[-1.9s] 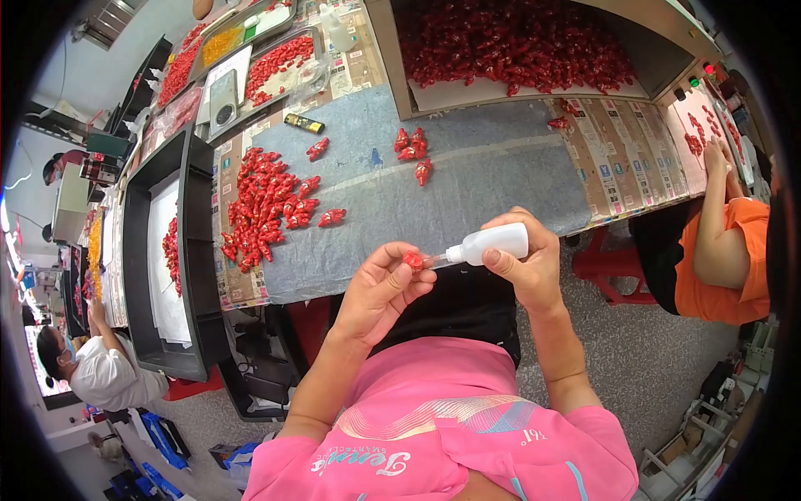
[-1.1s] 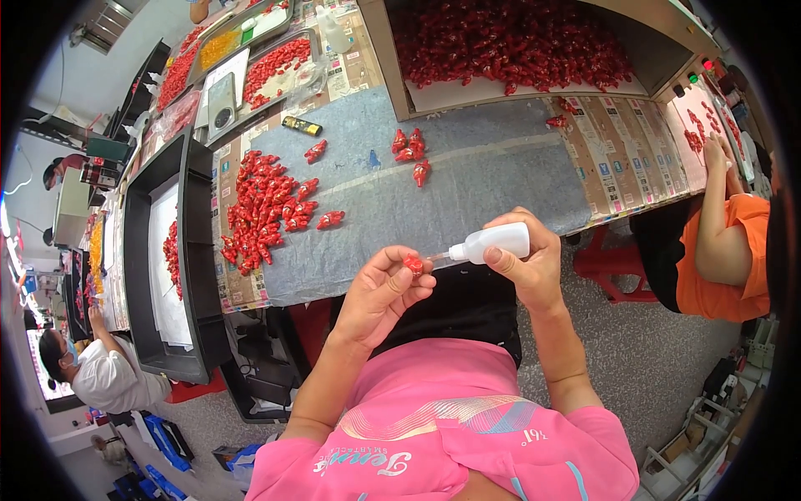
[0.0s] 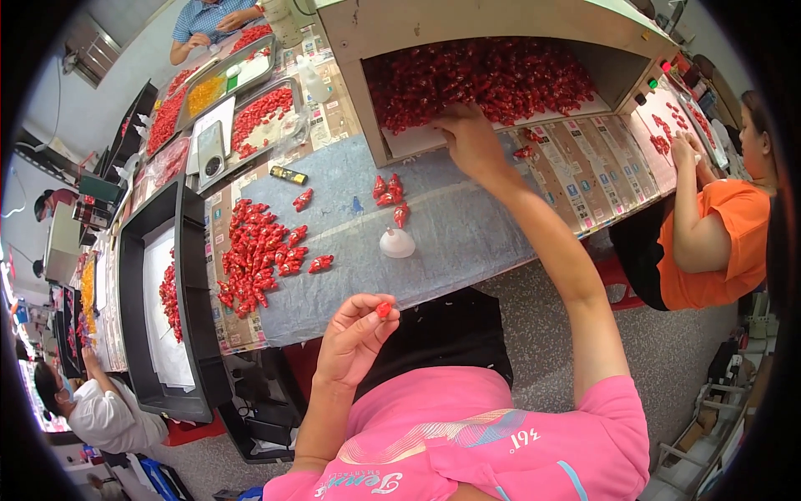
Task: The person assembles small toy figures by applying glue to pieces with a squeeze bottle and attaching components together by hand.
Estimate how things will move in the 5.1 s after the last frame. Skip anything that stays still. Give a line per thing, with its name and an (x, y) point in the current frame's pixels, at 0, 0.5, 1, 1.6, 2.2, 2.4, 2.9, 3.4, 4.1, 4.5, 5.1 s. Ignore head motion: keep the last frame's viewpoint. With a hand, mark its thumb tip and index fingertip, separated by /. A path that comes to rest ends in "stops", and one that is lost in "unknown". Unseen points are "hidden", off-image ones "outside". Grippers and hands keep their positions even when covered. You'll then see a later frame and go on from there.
red toy figure: (383, 309) (387, 312) (392, 315) (410, 310) (420, 312) (420, 313) (424, 317) (425, 321) (417, 319) (414, 316) (322, 262)
tiny red toy part: hidden hidden hidden (424, 298) (429, 308) (429, 308) (430, 313) (430, 317) (424, 318) (420, 314) hidden
left hand: (374, 316)/(375, 301) (371, 314)/(376, 305) (378, 319)/(380, 304) (401, 317)/(403, 297) (415, 321)/(412, 301) (415, 321)/(412, 301) (418, 324)/(415, 305) (420, 327)/(418, 311) (414, 331)/(407, 315) (409, 326)/(406, 311) (330, 269)/(324, 258)
right hand: (448, 130)/(437, 122) (446, 120)/(445, 119) (450, 123)/(449, 116) (433, 306)/(430, 294) (437, 313)/(436, 305) (438, 311)/(437, 304) (441, 315)/(436, 309) (439, 319)/(437, 312) (432, 322)/(429, 310) (427, 315)/(425, 306) (405, 261)/(405, 229)

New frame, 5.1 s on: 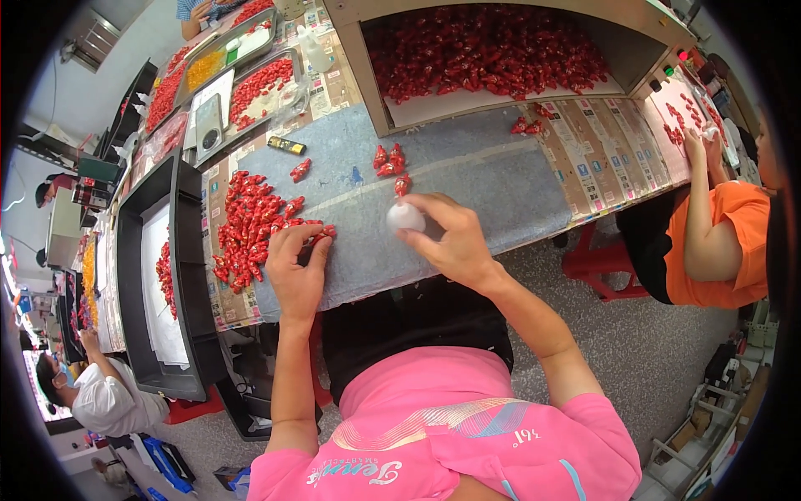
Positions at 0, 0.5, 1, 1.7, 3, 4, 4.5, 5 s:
white glue squeeze bottle: (405, 218) (475, 216) (485, 233) (473, 247) stops
red toy figure: (402, 185) (400, 189) (384, 229) (395, 257) stops
left hand: (327, 242)/(320, 230) (406, 198)/(404, 179) (382, 240)/(388, 215) (385, 259)/(400, 246) (384, 261)/(402, 250) (393, 265)/(400, 250) unknown
right hand: (404, 235)/(405, 200) (465, 224)/(472, 199) (470, 250)/(489, 214) (464, 260)/(473, 232) stops

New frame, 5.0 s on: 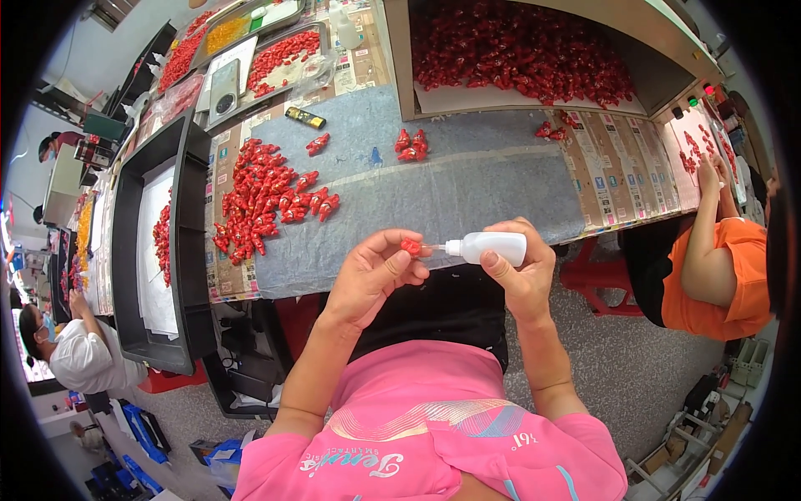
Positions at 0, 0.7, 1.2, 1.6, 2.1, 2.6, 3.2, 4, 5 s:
white glue squeeze bottle: (491, 248) (436, 193) (425, 190) stops
red toy figure: (412, 248) (389, 251) (400, 257) (403, 253) (430, 265) (434, 269) (439, 278) (437, 280) (332, 214)
tiny red toy part: hidden hidden hidden (457, 116) (437, 260) (440, 267) (443, 273) (442, 278) hidden
left hand: (406, 252)/(416, 238) (380, 262)/(382, 238) (386, 267)/(394, 245) (386, 262)/(397, 241) (408, 267)/(414, 251) (419, 277)/(417, 257) (424, 282)/(423, 265) (426, 291)/(419, 275) (331, 224)/(325, 212)
right hand: (482, 255)/(490, 233) (432, 209)/(439, 180) (461, 84)/(457, 77) (460, 126)/(462, 117) (446, 271)/(446, 257) (449, 277)/(451, 266) (457, 282)/(456, 276) (451, 286)/(452, 271) (443, 204)/(451, 174)

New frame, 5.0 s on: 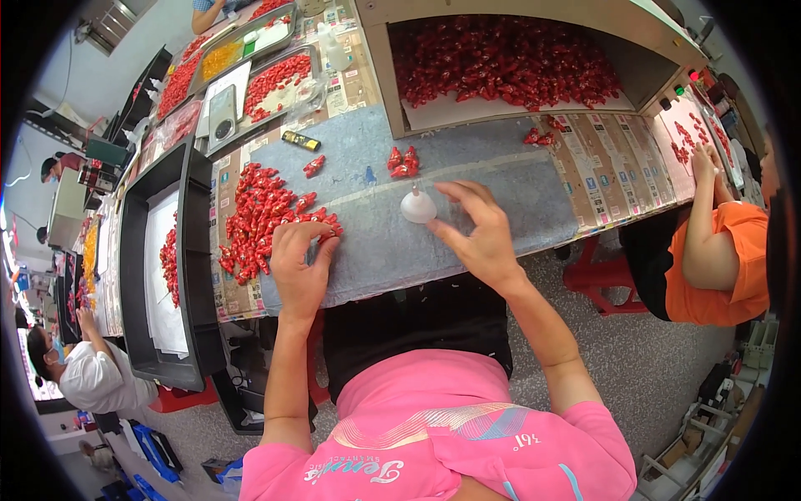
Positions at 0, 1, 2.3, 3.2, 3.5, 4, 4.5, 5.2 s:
white glue squeeze bottle: (418, 205) (494, 233) (497, 245) (493, 252) (492, 252) (491, 250) (497, 237) (431, 198)
red toy figure: (403, 170) (402, 218) hidden (416, 256) (416, 255) (416, 255) (414, 253) (397, 266)
left hand: (332, 242)/(325, 231) (401, 228)/(400, 212) unknown
right hand: (437, 218)/(442, 188) (478, 251)/(488, 212) (493, 255)/(498, 235) (488, 261)/(496, 240) (486, 261)/(493, 240) (485, 259)/(493, 239) (491, 245)/(498, 231) (456, 159)/(445, 139)

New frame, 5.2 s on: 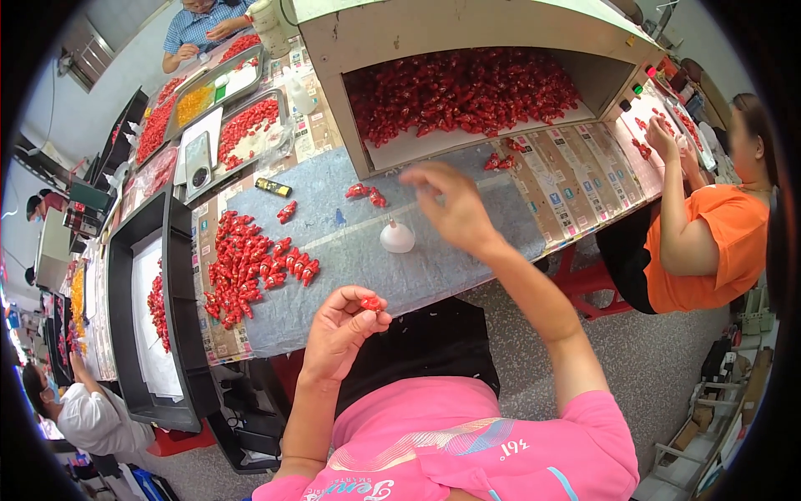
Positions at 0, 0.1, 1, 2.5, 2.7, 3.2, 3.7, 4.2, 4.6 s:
red toy figure: (372, 303) (376, 303) (390, 305) (413, 314) (409, 313) (414, 320) (390, 305) (339, 269) (334, 269)
red toy figure: (377, 198) (377, 198) (377, 198) (377, 198) (377, 198) (377, 198) (377, 198) (379, 201) (440, 221)
tiny red toy part: hidden hidden (414, 289) (417, 312) (416, 311) (419, 316) hidden hidden hidden
left hand: (371, 312)/(369, 298) (376, 313)/(373, 296) (376, 307)/(382, 292) (404, 321)/(398, 309) (402, 321)/(394, 307) (405, 330)/(398, 315) (384, 314)/(378, 299) (338, 279)/(335, 269) (370, 297)/(363, 282)
right hand: (420, 194)/(408, 176) (407, 159)/(394, 149) (426, 295)/(421, 284) (430, 317)/(429, 313) (429, 321)/(428, 308) (426, 321)/(424, 309) (431, 290)/(430, 279) (389, 203)/(377, 195) (445, 232)/(446, 215)

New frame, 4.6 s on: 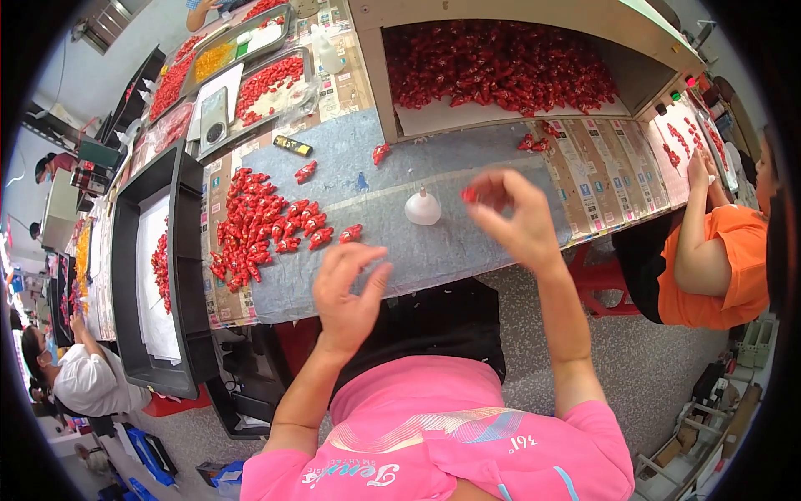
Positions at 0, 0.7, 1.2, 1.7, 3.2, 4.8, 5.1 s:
white glue squeeze bottle: (423, 208) (423, 208) (473, 245) (481, 245) (477, 249) (422, 206) (419, 205)
red toy figure: (471, 195) (388, 265) (391, 263) (398, 263) (399, 267) (386, 272) (391, 275)
left hand: (386, 268)/(381, 252) (387, 272)/(392, 256) (388, 270)/(393, 251) (389, 271)/(400, 253) (397, 271)/(402, 258) (386, 281)/(388, 266) (389, 284)/(390, 267)
right hand: (473, 208)/(476, 190) (433, 225)/(447, 191) (456, 265)/(465, 221) (473, 261)/(482, 231) (472, 261)/(478, 235) (428, 218)/(421, 186) (430, 112)/(425, 100)

